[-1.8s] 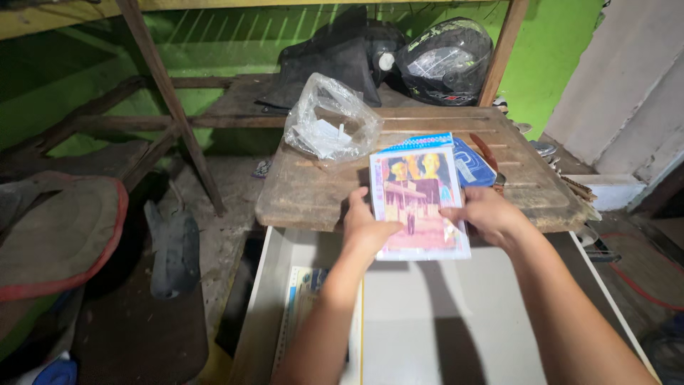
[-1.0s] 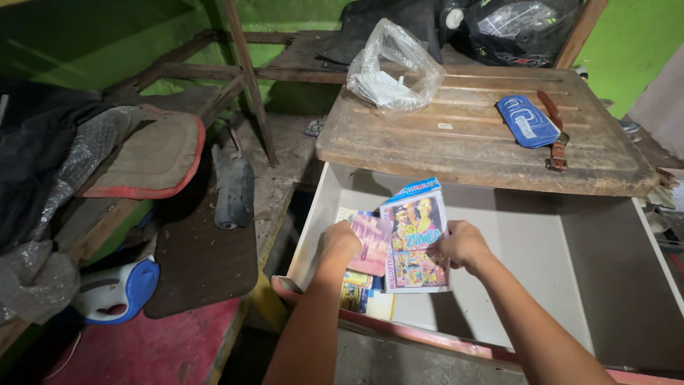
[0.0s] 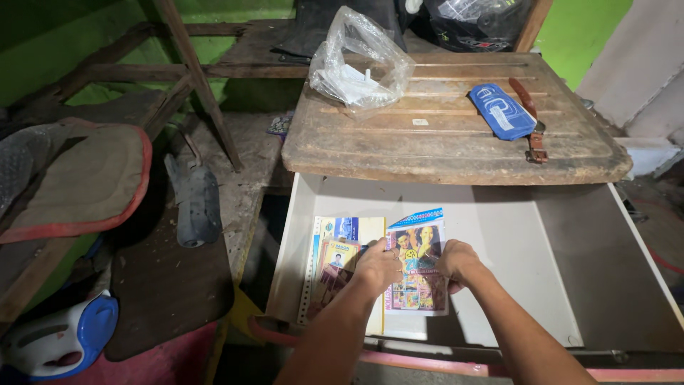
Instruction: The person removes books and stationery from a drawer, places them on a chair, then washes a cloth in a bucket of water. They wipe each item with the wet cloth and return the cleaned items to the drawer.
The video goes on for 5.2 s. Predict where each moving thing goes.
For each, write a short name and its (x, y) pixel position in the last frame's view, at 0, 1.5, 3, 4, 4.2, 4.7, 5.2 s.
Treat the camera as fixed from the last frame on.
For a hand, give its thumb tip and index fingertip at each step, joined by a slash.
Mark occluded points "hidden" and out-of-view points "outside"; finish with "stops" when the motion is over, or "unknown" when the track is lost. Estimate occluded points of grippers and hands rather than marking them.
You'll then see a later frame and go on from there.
blue pouch: (501, 111) (501, 111) (531, 275) (502, 271) (501, 288) (521, 287) (521, 287)
wristwatch with brown strap: (535, 124) (535, 124) (558, 303) (518, 242) (525, 249) (541, 276) (541, 276)
left hand: (377, 284)/(394, 280) (410, 210)/(425, 199) (559, 308)/(555, 305) (501, 289)/(503, 268) (492, 266)/(496, 253) (447, 286)/(447, 246) outside
right hand: (444, 269)/(446, 272) (447, 189)/(452, 189) (561, 284)/(549, 281) (521, 265)/(516, 256) (515, 274)/(504, 258) (475, 306)/(456, 267) outside

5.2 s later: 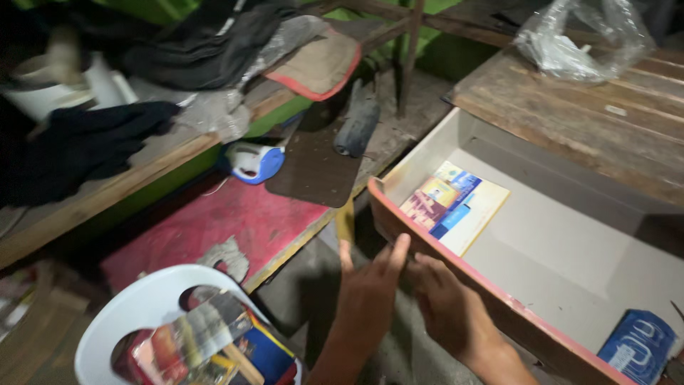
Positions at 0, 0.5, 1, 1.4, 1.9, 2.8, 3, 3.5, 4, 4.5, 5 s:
worn Bible: (192, 335) (192, 335) (192, 335) (189, 322) (213, 308) (206, 301) (246, 274) (291, 301) (282, 298) (288, 291) (295, 303)
red plastic envelope with colored folders: (256, 353) (256, 353) (256, 353) (256, 353) (256, 353) (256, 353) (233, 374) (228, 352) (213, 334) (201, 374) (201, 374)
ruler set packet with wooden sticks: (230, 367) (230, 367) (230, 367) (230, 367) (230, 367) (230, 367) (226, 330) (236, 311) (241, 292) (247, 298) (255, 305)
left hand: (400, 275)/(404, 233) outside/(306, 350) outside (184, 373)/(158, 369) (186, 327)/(178, 342) (166, 335)/(178, 330) (263, 348)/(256, 330) (256, 353)/(249, 329) (273, 327)/(266, 295) (276, 328)/(264, 299) (277, 318)/(271, 307)
right hand: (419, 296)/(412, 272) (348, 368)/(329, 341) (266, 380)/(261, 364) (246, 317)/(252, 309) (256, 283)/(272, 292) (221, 296)/(226, 273) (265, 281)/(278, 258) (298, 318)/(317, 308) (287, 320)/(309, 307) (297, 302)/(315, 291) (302, 316)/(322, 308)

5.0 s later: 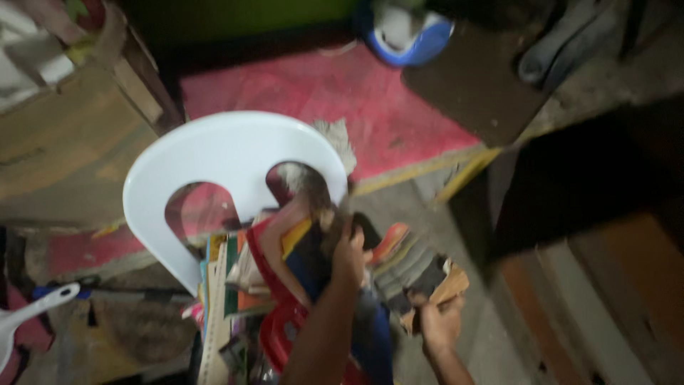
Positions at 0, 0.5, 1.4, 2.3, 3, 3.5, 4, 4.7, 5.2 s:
worn Bible: (415, 275) (401, 288) (381, 264) (391, 258) (343, 266) (323, 266) (317, 278) (319, 267) (293, 275)
red plastic envelope with colored folders: (326, 294) (326, 294) (326, 294) (326, 294) (326, 294) (326, 294) (345, 349) (314, 346) (273, 365)
ruler set packet with wooden sticks: (351, 246) (322, 274) (311, 288) (310, 291) (241, 312) (253, 319) (242, 324) (240, 310) (209, 322)
left hand: (365, 272)/(360, 255) (345, 280)/(342, 265) (331, 288)/(328, 260) (324, 272)/(324, 263) (300, 300)/(263, 254) (319, 277)/(268, 270) (315, 288)/(264, 275) (317, 282)/(264, 268) (284, 281)/(233, 251)
right hand: (414, 295)/(441, 297) (405, 312)/(438, 304) (399, 274)/(421, 253) (421, 267)/(431, 244) (372, 296)/(370, 292) (361, 298)/(361, 282) (347, 270)/(346, 267) (358, 238)/(347, 242) (342, 258)/(336, 258)

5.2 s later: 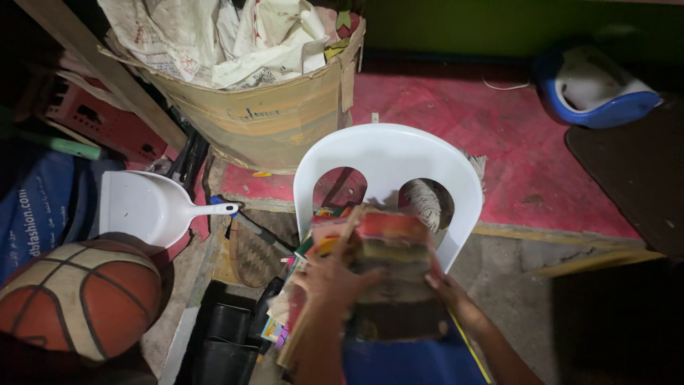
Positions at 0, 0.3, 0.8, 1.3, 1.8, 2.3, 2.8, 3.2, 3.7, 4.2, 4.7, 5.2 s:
worn Bible: (397, 276) (370, 268) (358, 270) (366, 270) (405, 294) (493, 378) (502, 363) (574, 378) outside outside outside hidden
red plastic envelope with colored folders: (404, 351) (376, 337) (363, 344) (371, 347) outside outside outside outside hidden hidden hidden hidden
ruler set packet with wooden sticks: (324, 283) (307, 262) (303, 259) (310, 262) (331, 271) (411, 327) (406, 315) (421, 306) (510, 377) outside outside outside
left hand: (383, 276)/(345, 231) (351, 269)/(320, 240) (335, 275)/(305, 237) (333, 277)/(283, 256) (381, 303)/(326, 262) outside/(372, 336) outside/(391, 284) outside/(377, 257) outside/(479, 301) outside unknown
right hand: (430, 277)/(418, 273) (402, 266)/(403, 269) (390, 267)/(413, 255) (389, 276)/(406, 263) (439, 301)/(436, 284) outside/(537, 364) (539, 378)/(557, 349) outside/(673, 319) outside outside unknown

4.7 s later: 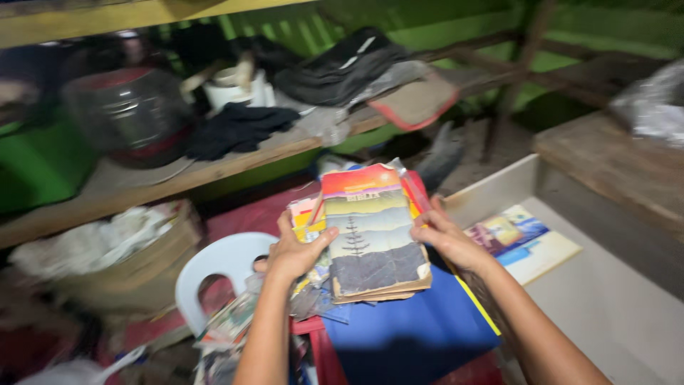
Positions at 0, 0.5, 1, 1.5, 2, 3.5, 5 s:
worn Bible: (374, 232) (449, 227) (553, 220) outside outside outside (610, 138)
red plastic envelope with colored folders: (401, 315) (461, 322) (546, 322) outside outside outside outside
ruler set packet with wooden sticks: (312, 255) (380, 232) (463, 214) (613, 181) outside outside outside
clear plastic bag with papers: (657, 105) (657, 105) (657, 105) (657, 105) (657, 105) (657, 105) outside
left hand: (340, 229)/(286, 206) (410, 217)/(363, 186) (510, 195)/(458, 160) outside/(616, 123) outside outside (596, 121)/(591, 111)
right hand: (415, 229)/(416, 228) (492, 241)/(500, 231) (611, 243)/(620, 237) outside outside outside outside

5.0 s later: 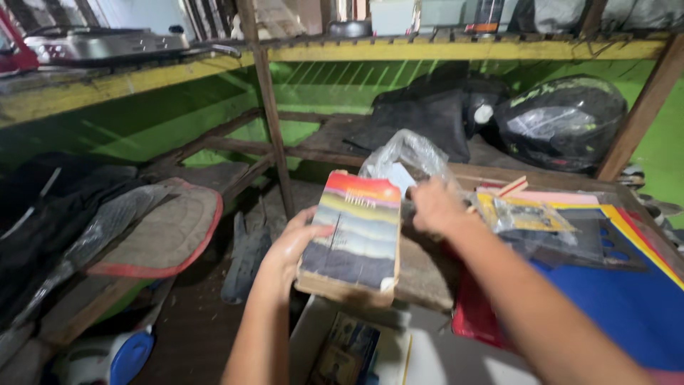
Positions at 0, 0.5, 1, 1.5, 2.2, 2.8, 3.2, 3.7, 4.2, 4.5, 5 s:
worn Bible: (354, 235) (360, 229) (377, 225) (355, 223) (355, 223) hidden hidden hidden hidden hidden hidden
clear plastic bag with papers: (408, 166) (444, 151) (434, 158) (427, 169) (427, 169) (427, 169) hidden hidden hidden hidden hidden
left hand: (333, 230)/(328, 210) (336, 223)/(338, 210) (364, 218)/(359, 184) (427, 209)/(452, 178) (648, 358)/outside outside outside unknown
right hand: (417, 219)/(410, 194) (436, 181)/(429, 177) (439, 200)/(432, 179) (498, 217)/(494, 206) outside outside outside unknown

